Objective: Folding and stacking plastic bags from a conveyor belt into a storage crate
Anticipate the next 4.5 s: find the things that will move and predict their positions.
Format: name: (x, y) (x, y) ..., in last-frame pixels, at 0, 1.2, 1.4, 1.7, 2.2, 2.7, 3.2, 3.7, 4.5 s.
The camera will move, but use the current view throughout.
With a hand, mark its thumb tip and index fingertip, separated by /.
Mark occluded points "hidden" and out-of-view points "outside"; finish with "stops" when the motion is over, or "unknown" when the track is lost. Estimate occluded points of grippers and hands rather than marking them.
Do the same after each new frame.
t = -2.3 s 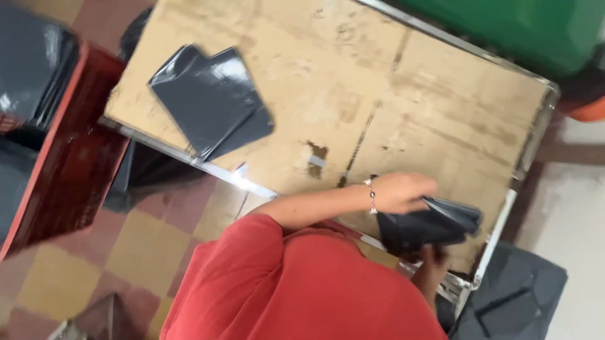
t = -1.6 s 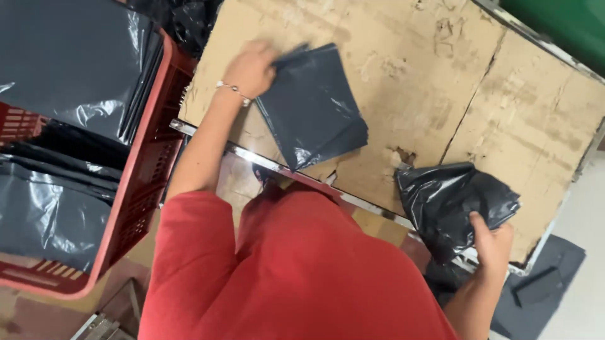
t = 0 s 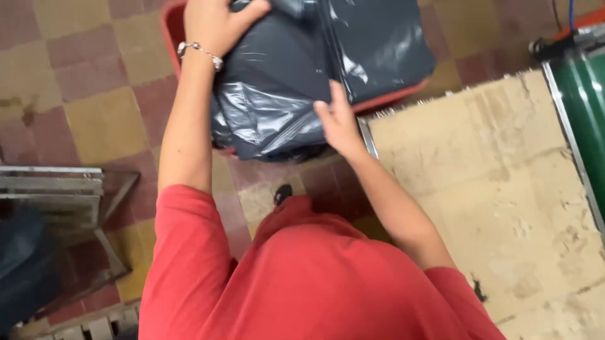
folded black plastic bag bundle: (274, 83) hidden hidden hidden (296, 96) (296, 96) hidden hidden hidden
batch of black plastic bags: hidden (553, 153) (565, 155) (602, 155) (520, 184) (525, 235) (506, 188) (503, 177) (461, 201)
left hand: outside (440, 187)/(436, 184) (441, 214)/(438, 214) (453, 179)/(457, 210) (433, 127)/(422, 128) (429, 168)/(418, 166) (512, 111)/(497, 101) (493, 120)/(498, 99) (451, 122)/(455, 115)
right hand: (320, 101)/(325, 79) (528, 206)/(526, 217) (530, 202)/(529, 214) (523, 194)/(523, 191) (479, 255)/(488, 261) outside (580, 232)/(576, 244) (564, 201)/(574, 217) (491, 271)/(486, 265)

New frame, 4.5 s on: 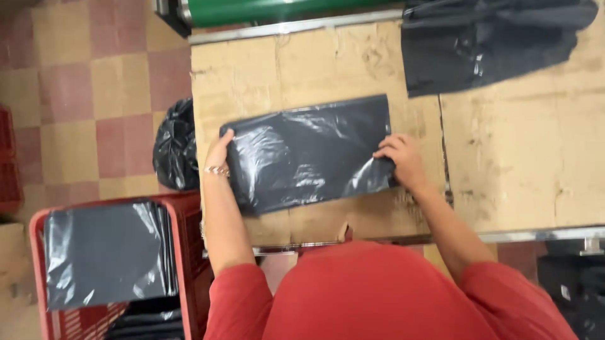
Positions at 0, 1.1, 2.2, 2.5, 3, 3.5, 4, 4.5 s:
batch of black plastic bags: (310, 154) (326, 183) (287, 202) stops
batch of black plastic bags: (492, 42) (492, 42) outside (542, 48) (497, 119) (590, 219) (494, 95) (501, 86)
left hand: (234, 133)/(230, 124) (276, 189)/(270, 183) (457, 97)/(449, 99) (515, 108)/(508, 107) (427, 146)/(409, 137) (503, 287)/(524, 271) (424, 57)/(409, 51) (449, 41)/(433, 33)
right hand: (384, 154)/(377, 156) (356, 204)/(350, 205) (560, 25)/(568, 35) outside (567, 157)/(580, 148) outside (573, 30)/(591, 43) (553, 11)/(562, 3)

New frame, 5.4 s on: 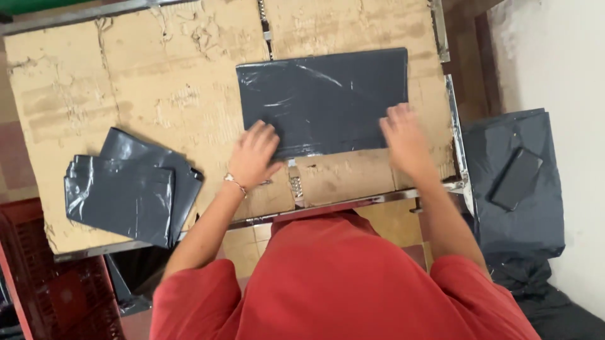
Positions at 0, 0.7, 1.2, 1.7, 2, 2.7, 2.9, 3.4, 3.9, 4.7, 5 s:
batch of black plastic bags: (130, 191) (130, 191) (130, 191) (148, 182) (161, 171) hidden hidden hidden hidden hidden hidden
batch of black plastic bags: (323, 104) (354, 129) (372, 141) (315, 139) (303, 168) (108, 174) (135, 174) (144, 169) (42, 261) outside (40, 334)
left hand: (277, 156)/(274, 133) (311, 103)/(313, 122) (354, 117)/(345, 114) (100, 164)/(88, 160) (79, 179)/(79, 175) (28, 183)/(62, 175) (84, 173)/(79, 175) (126, 144)/(101, 138) outside outside outside
right hand: (386, 137)/(373, 120) (374, 162)/(369, 168) (398, 164)/(399, 159) (340, 134)/(348, 121) (314, 161)/(322, 161) (156, 173)/(165, 159) (173, 172)/(182, 161) (165, 245)/(137, 232) (100, 221)/(117, 206) outside unknown

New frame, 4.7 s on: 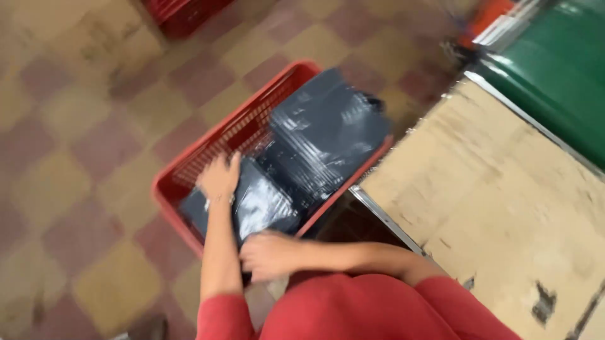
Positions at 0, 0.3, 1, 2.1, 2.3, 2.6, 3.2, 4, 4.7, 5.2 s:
batch of black plastic bags: (248, 206) (262, 206) hidden hidden hidden hidden hidden hidden hidden hidden
left hand: (238, 153)/(227, 161) (237, 161)/(225, 174) (392, 210)/(393, 198) (522, 223)/(508, 220) (525, 224)/(510, 223) (519, 223)/(504, 220) (521, 227)/(507, 227) (522, 225)/(505, 226) (524, 216)/(515, 219) (540, 149)/(533, 153)

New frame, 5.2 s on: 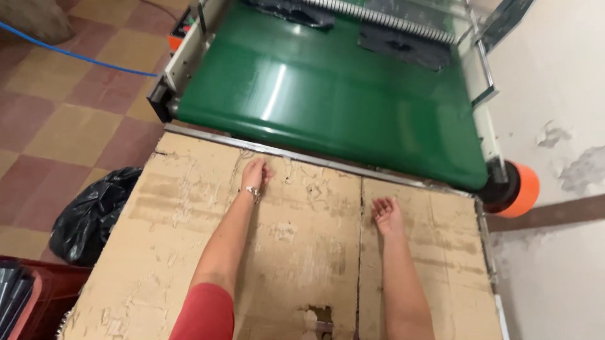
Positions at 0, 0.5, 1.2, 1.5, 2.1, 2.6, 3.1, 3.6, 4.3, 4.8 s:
batch of black plastic bags: (288, 11) (288, 11) (229, 163) (166, 322) (227, 250) (227, 244) (229, 233) (223, 229) (229, 286) (220, 293)
left hand: (266, 159)/(265, 163) (241, 141)/(250, 146) (197, 225)/(194, 225) outside (142, 296)/(119, 304) (138, 330)/(123, 318) (252, 248)/(247, 226) (226, 229)/(229, 218) (165, 246)/(144, 225) outside/(163, 313)
right hand: (392, 196)/(386, 197) (390, 174)/(377, 176) (298, 309)/(320, 282) (260, 324)/(263, 315) (288, 257)/(296, 257) (293, 288)/(307, 278) (281, 195)/(300, 191) (275, 170)/(280, 169) (300, 268)/(290, 265) (246, 283)/(265, 250)

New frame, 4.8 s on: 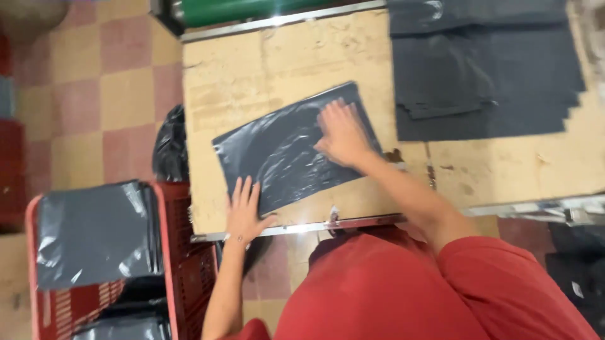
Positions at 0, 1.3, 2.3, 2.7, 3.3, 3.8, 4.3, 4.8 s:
batch of black plastic bags: (295, 149) (312, 170) stops
batch of black plastic bags: (484, 71) (472, 38) (518, 75) (592, 167) (441, 90) (451, 79) (455, 75) (456, 123)
left hand: (276, 219)/(259, 183) (482, 108)/(467, 75) (440, 160)/(457, 142) outside/(573, 261) (385, 75)/(369, 71) (427, 58)/(422, 38) (489, 68)/(484, 55) (361, 90)/(379, 91)
right hand: (316, 144)/(322, 110) (550, 73)/(601, 66) outside outside (525, 24)/(543, 7) (520, 19)/(548, 2) outside (584, 90)/(574, 95)

